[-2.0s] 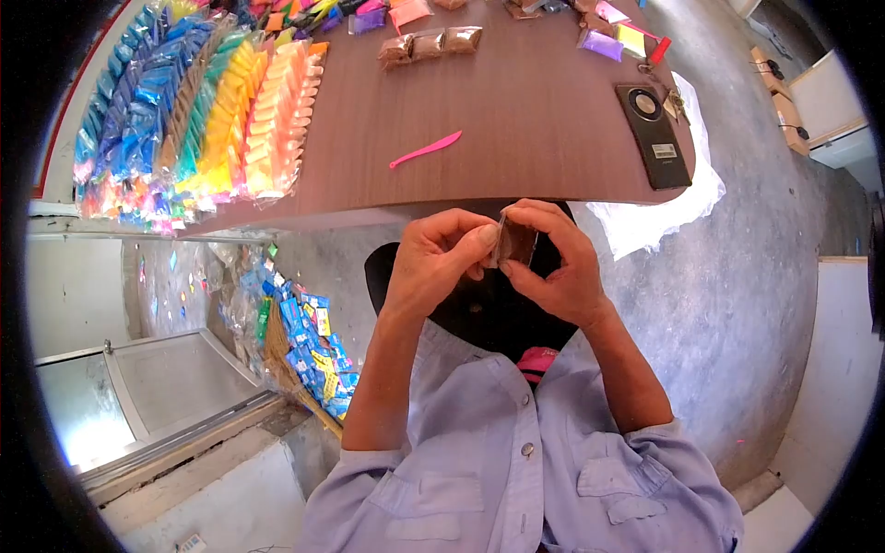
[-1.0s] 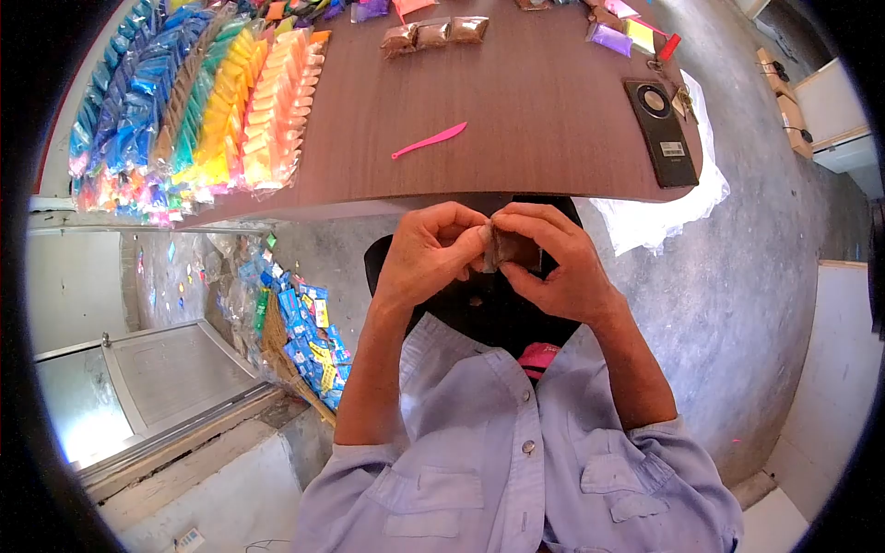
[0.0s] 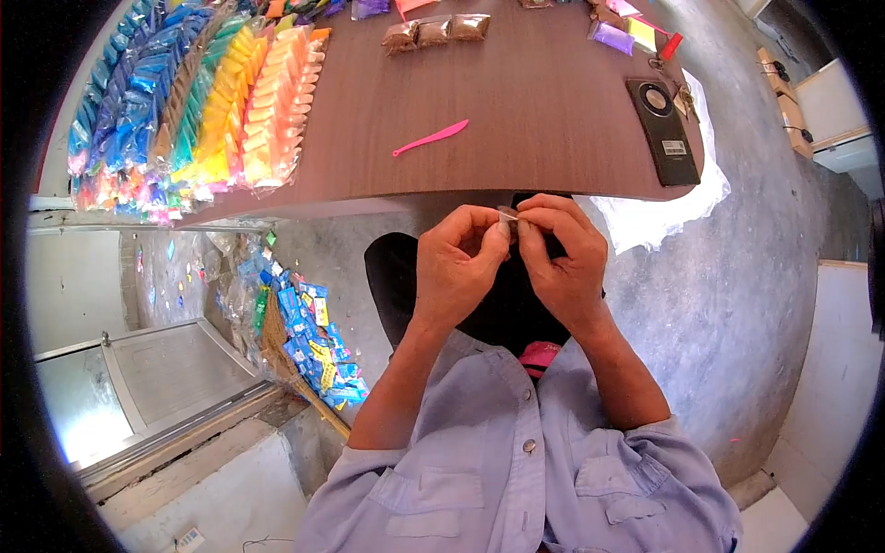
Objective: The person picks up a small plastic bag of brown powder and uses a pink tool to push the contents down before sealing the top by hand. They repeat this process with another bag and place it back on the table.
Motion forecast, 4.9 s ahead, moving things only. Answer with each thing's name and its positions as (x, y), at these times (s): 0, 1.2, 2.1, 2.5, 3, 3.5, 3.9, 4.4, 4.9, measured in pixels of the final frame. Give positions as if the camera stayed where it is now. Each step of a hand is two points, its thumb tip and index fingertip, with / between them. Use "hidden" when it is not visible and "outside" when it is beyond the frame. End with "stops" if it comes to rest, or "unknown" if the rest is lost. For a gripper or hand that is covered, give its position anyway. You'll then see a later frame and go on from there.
small bag of brown powder: (509, 225) (532, 219) (544, 153) (538, 158) (529, 153) (507, 129) (514, 130) (508, 133) (505, 134)
pink plastic tool: (431, 137) (431, 137) (450, 133) (481, 133) (482, 126) (493, 128) (494, 133) (490, 146) (489, 145)
left hand: (502, 221)/(505, 221) (449, 179)/(445, 169) (434, 145)/(429, 136) (459, 141)/(475, 128) (466, 129)/(477, 125) (475, 134)/(481, 128) (474, 135)/(480, 129) (472, 151)/(474, 142) (469, 142)/(474, 137)
right hand: (525, 226)/(526, 215) (531, 214)/(539, 210) (538, 117)/(542, 114) (527, 127)/(526, 126) (515, 118)/(515, 109) (504, 124)/(502, 113) (513, 153)/(513, 142) (518, 152)/(517, 149) (514, 153)/(516, 151)

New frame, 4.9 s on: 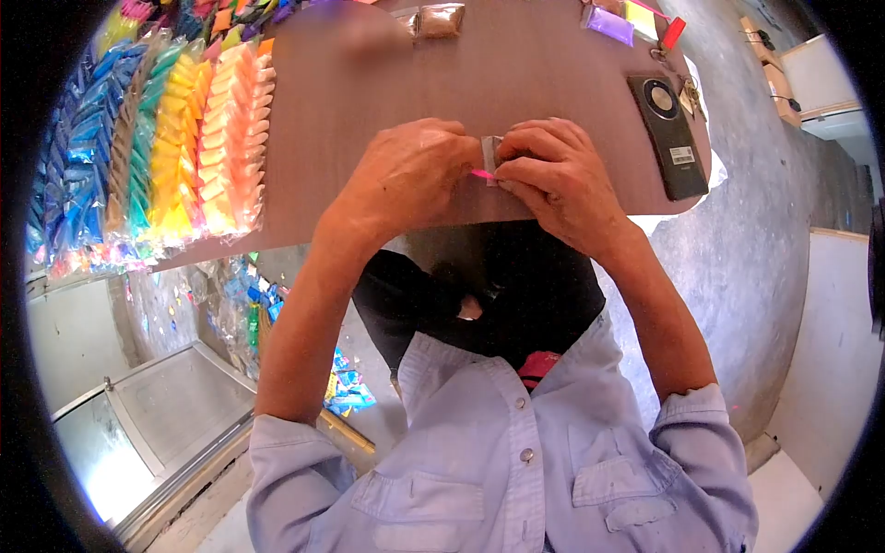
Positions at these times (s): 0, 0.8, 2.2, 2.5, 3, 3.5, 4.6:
small bag of brown powder: (496, 158) (492, 170) (536, 169) (524, 185) (548, 181) (556, 143) (565, 146)
pink plastic tool: (478, 173) (472, 216) (399, 156) (381, 175) stops
left hand: (454, 170)/(458, 162) (458, 216)/(464, 206) (394, 177)/(398, 156) (504, 210)/(497, 204) (380, 232)/(372, 223) (340, 245)/(308, 227) (356, 171)/(331, 156)
right hand: (508, 181)/(510, 178) (513, 187)/(509, 185) (547, 198)/(548, 191) (533, 223)/(538, 216) (550, 216)/(562, 208) (539, 217)/(553, 164) (568, 182)/(566, 148)

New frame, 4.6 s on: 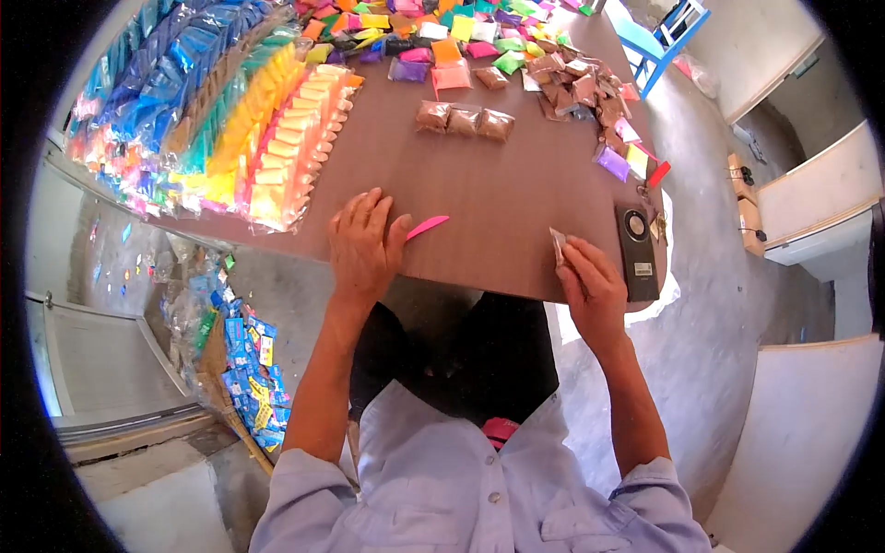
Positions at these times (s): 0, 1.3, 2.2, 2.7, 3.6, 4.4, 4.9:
small bag of brown powder: (560, 247) (464, 117) stops
small bag of brown powder: hidden hidden (551, 104) (538, 105) (527, 233) (538, 253) (554, 248)
left hand: (404, 219)/(385, 200) (400, 221)/(383, 200) (395, 220)/(384, 200) (397, 220)/(383, 201) (395, 215)/(384, 198) (520, 261)/(519, 238) (530, 246)/(531, 238)
right hand: (559, 272)/(564, 248) (460, 128)/(458, 107) (546, 118)/(558, 103) (545, 117)/(548, 96) (517, 258)/(533, 217) (554, 256)/(562, 232) (561, 252)/(567, 239)

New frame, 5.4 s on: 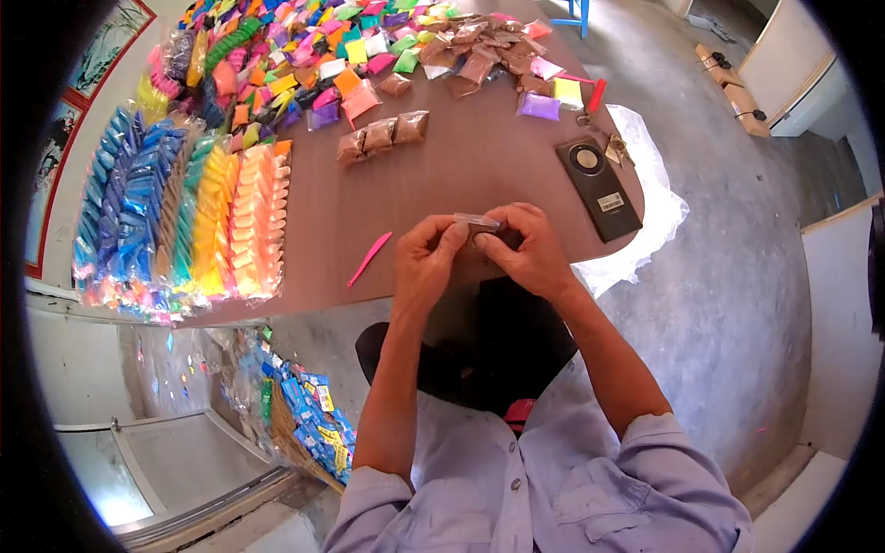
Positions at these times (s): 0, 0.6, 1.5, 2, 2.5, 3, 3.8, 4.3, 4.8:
right hand: (483, 238)/(487, 229) (481, 236)/(484, 234) (484, 213)/(485, 213) (485, 215)/(484, 214) (479, 223)/(480, 222) stops

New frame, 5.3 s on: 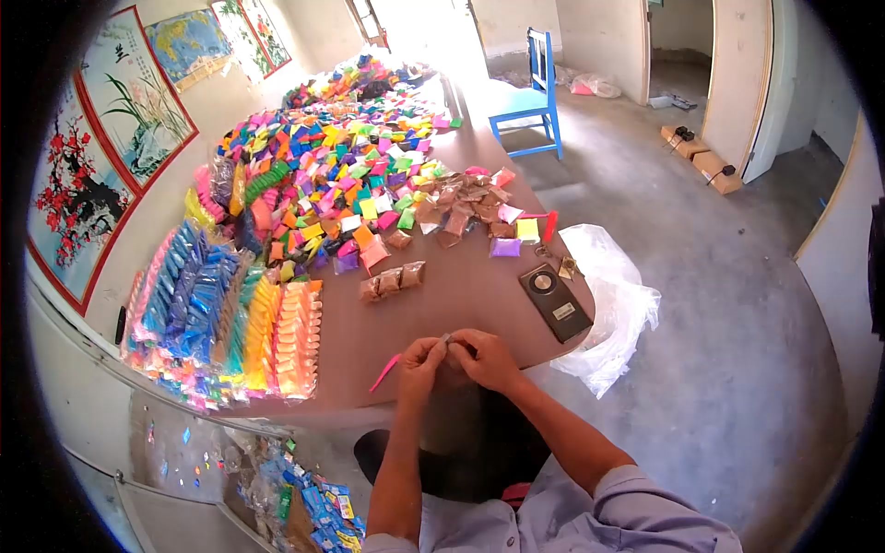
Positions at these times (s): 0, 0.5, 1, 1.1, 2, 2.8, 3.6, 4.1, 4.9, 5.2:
small bag of brown powder: (448, 346) (449, 350) (449, 353) (448, 354) (454, 322) (451, 331) (456, 339) (454, 327) stops
left hand: (439, 343)/(444, 341) (440, 341)/(444, 339) (442, 340)/(445, 343) (439, 340)/(443, 344) (451, 329)/(452, 327) (455, 338)/(454, 334) (451, 334)/(451, 333) (450, 333)/(450, 331) (454, 334)/(455, 330) (458, 338)/(459, 335)
right hand: (453, 345)/(451, 338) (450, 353)/(450, 343) (452, 355)/(453, 346) (450, 356)/(451, 347) (465, 331)/(465, 324) (462, 330)/(460, 324) (460, 340)/(459, 333) (465, 332)/(465, 325) stops

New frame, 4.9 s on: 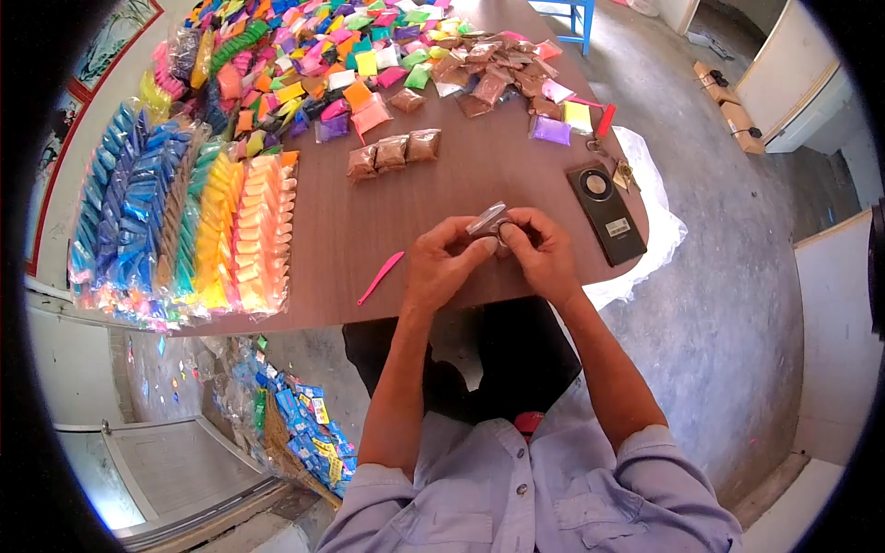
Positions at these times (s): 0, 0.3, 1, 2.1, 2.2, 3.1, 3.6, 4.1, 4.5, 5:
pink plastic tool: (382, 276) (382, 276) (382, 276) (382, 276) (382, 276) (382, 276) (382, 276) (382, 276) (384, 271) (461, 265)
small bag of brown powder: (489, 224) (488, 229) (494, 237) (489, 252) (489, 252) (496, 250) (480, 242) (478, 248) (488, 259) (486, 257)
left hand: (488, 237)/(486, 230) (490, 242)/(489, 237) (493, 237)/(494, 239) (487, 288)/(476, 261) (486, 298)/(479, 272) (513, 289)/(494, 247) (498, 270)/(495, 240) (487, 279)/(494, 253) (396, 280)/(385, 265) (448, 271)/(446, 265)
right hand: (503, 231)/(497, 223) (503, 226)/(496, 220) (502, 233)/(498, 229) (452, 380)/(434, 353) (457, 384)/(439, 361) (555, 309)/(544, 308) (557, 281)/(546, 278) (544, 260)/(542, 251) (533, 266)/(536, 256) (507, 283)/(502, 268)

